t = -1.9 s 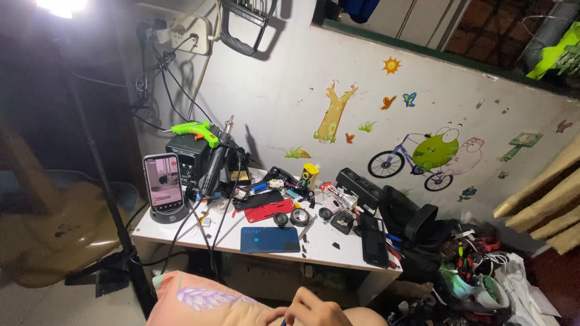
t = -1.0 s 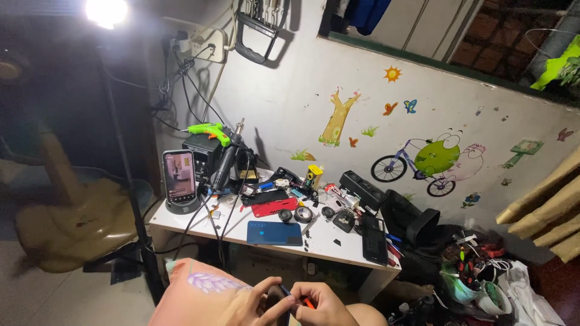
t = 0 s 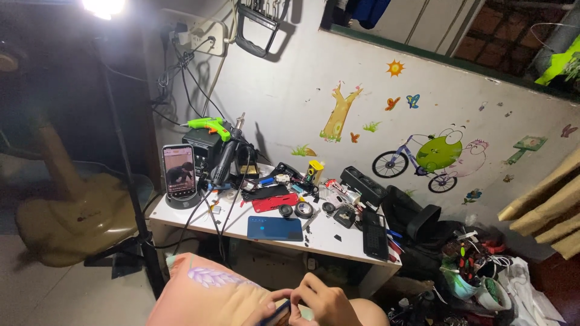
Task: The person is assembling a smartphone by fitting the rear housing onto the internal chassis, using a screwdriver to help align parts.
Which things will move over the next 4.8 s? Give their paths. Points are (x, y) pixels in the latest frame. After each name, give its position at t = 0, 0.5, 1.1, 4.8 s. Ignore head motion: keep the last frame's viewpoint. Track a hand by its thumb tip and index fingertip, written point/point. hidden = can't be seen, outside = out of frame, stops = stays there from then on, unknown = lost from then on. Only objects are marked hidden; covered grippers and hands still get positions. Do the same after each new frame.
blue smartphone chassis: (275, 315) (284, 310) (286, 314) (291, 285)
left hand: (274, 297)/(297, 294) (287, 318)/(295, 298) (285, 309)/(297, 294) (302, 284)/(291, 279)
right hand: (300, 305)/(297, 305) (295, 311)/(295, 308) (299, 304)/(297, 309) (316, 213)/(315, 209)

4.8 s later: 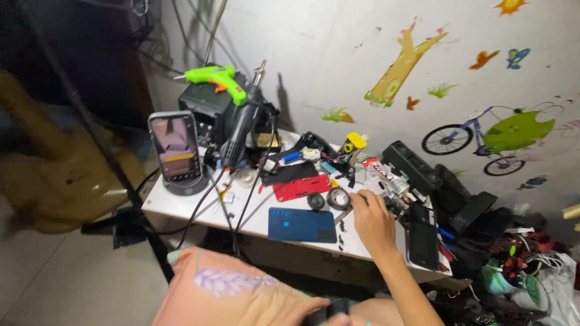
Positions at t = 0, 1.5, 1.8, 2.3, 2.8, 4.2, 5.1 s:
blue smartphone chassis: (328, 313) outside (256, 306) (265, 309) outside (267, 316) outside
blue phone back cover: (302, 225) (308, 235) (332, 238) (338, 278) (324, 287) (303, 312) (361, 314)
left hand: (341, 313)/(327, 304) outside outside/(254, 281) (250, 280)/(283, 282) (271, 314)/(304, 316) (241, 304)/(277, 295) (253, 299)/(283, 280)
right hand: (354, 204)/(352, 197) (328, 243)/(317, 241) (347, 241)/(349, 227) (356, 275)/(355, 254) (337, 279)/(327, 264) (322, 304)/(318, 291) (390, 321)/(325, 289)

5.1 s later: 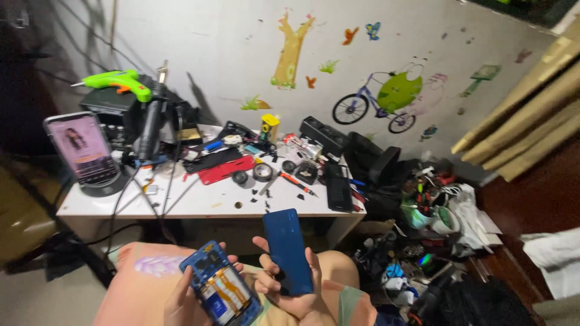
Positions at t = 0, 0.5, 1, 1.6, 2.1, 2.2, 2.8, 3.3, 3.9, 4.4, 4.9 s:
blue smartphone chassis: (220, 288) (268, 265) (277, 238) (228, 195) (207, 194) (204, 197) (209, 202) (204, 209) (203, 212) (205, 210) (207, 208)
blue phone back cover: (288, 253) (314, 235) (307, 217) (251, 153) (226, 151) (223, 153) (218, 151) (214, 152) (215, 155) stops
black phone rear housing: (339, 192) (339, 192) (339, 192) (341, 184) (324, 173) (312, 171) (245, 184) (245, 198) (244, 205) (244, 205) (244, 200)
left hand: (190, 264)/(221, 248) (277, 250)/(289, 251) (282, 233)/(300, 232) (226, 167)/(250, 170) (200, 165)/(227, 168) (198, 167)/(224, 170) (213, 183)/(222, 174) (212, 184)/(209, 180) (213, 195)/(215, 189) (213, 191)/(213, 186) (213, 187)/(215, 179)
right hand: (307, 248)/(254, 241) (330, 231)/(290, 221) (344, 217)/(316, 212) (348, 198)/(354, 203) (329, 188)/(345, 169) (317, 186)/(335, 166) (258, 196)/(272, 172) (258, 224)/(278, 197) (256, 233)/(277, 204) (260, 235)/(280, 206) (252, 222)/(273, 202)

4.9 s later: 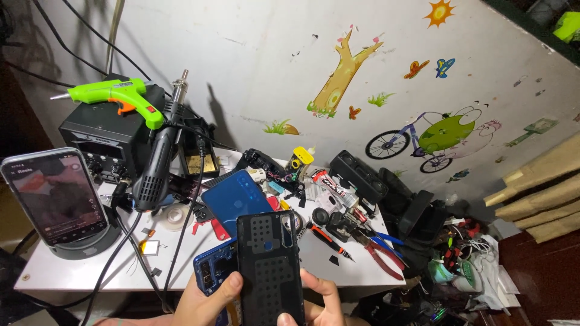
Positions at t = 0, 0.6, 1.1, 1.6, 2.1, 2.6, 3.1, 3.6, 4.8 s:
blue smartphone chassis: (223, 290) (230, 289) (252, 288) (256, 291) (238, 291) (294, 316) outside (203, 308) (234, 271)
blue phone back cover: (241, 211) (249, 217) (279, 232) (287, 237) (270, 235) (348, 285) (402, 296) (411, 288) (368, 305)
black phone rear housing: (270, 275) (279, 286) (294, 294) (309, 303) (361, 287) (446, 304) outside outside outside
left hand: (237, 266)/(233, 238) (251, 275)/(251, 242) (282, 291)/(278, 252) (288, 298)/(283, 255) (255, 280)/(265, 252) (313, 299)/(318, 289) (384, 316)/(372, 315) (188, 274)/(213, 266) (230, 300)/(184, 272)

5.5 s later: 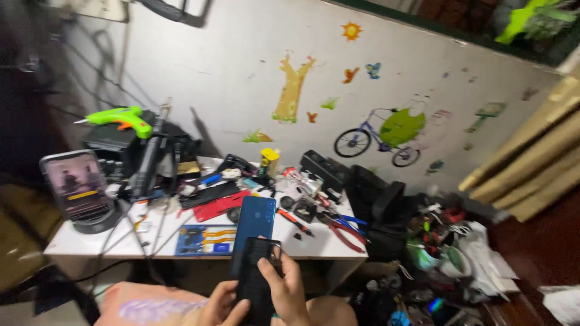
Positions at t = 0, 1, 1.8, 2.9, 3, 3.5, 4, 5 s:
blue phone back cover: (254, 235) (331, 224) (327, 222) stops
black phone rear housing: (257, 281) (213, 198) (219, 204) (264, 225) (266, 224) (262, 225) (174, 198) (73, 199)
orange and black screwdriver: (294, 222) (294, 222) (292, 219) (291, 235) (295, 239) (292, 244) (271, 181) (235, 176)
left hand: (248, 305)/(240, 286) (219, 224)/(213, 203) (216, 229)/(215, 209) (259, 250)/(266, 252) (259, 249)/(267, 256) (257, 249)/(260, 255) (188, 222)/(187, 209) (99, 215)/(91, 209)
right hand: (265, 258)/(260, 249) (334, 232)/(345, 220) (303, 231)/(300, 216) (291, 236)/(316, 229) (298, 238)/(307, 238) (281, 256)/(272, 258) (257, 200)/(255, 197) (231, 197)/(232, 198)

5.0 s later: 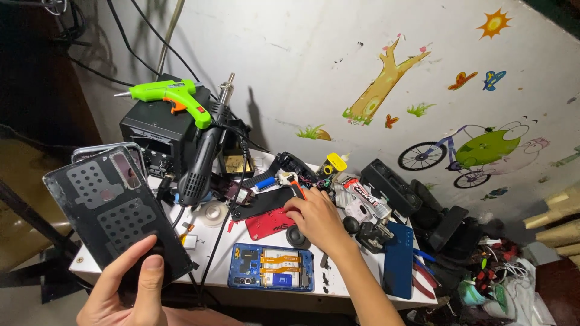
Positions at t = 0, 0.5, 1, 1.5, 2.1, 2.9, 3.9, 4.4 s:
black phone rear housing: (120, 225) (127, 222) (130, 221) (258, 229) (269, 246) (265, 260) (290, 252) (294, 254)
orange and black screwdriver: (297, 188) (300, 188) (302, 188) (321, 224) (368, 273) (353, 291) (368, 314) (329, 312)
left hand: (153, 250)/(142, 240) (160, 245)/(150, 236) (163, 245)/(155, 236) (271, 268)/(272, 247) (284, 278)/(288, 275) (287, 290)/(287, 285) (304, 299)/(274, 245) (306, 295)/(249, 246)
right hand: (288, 212)/(287, 211) (290, 211)/(290, 213) (292, 207)/(291, 212) (299, 253)/(295, 253) (338, 282)/(339, 268) (316, 292)/(327, 271) (325, 302)/(350, 280) (308, 310)/(330, 307)

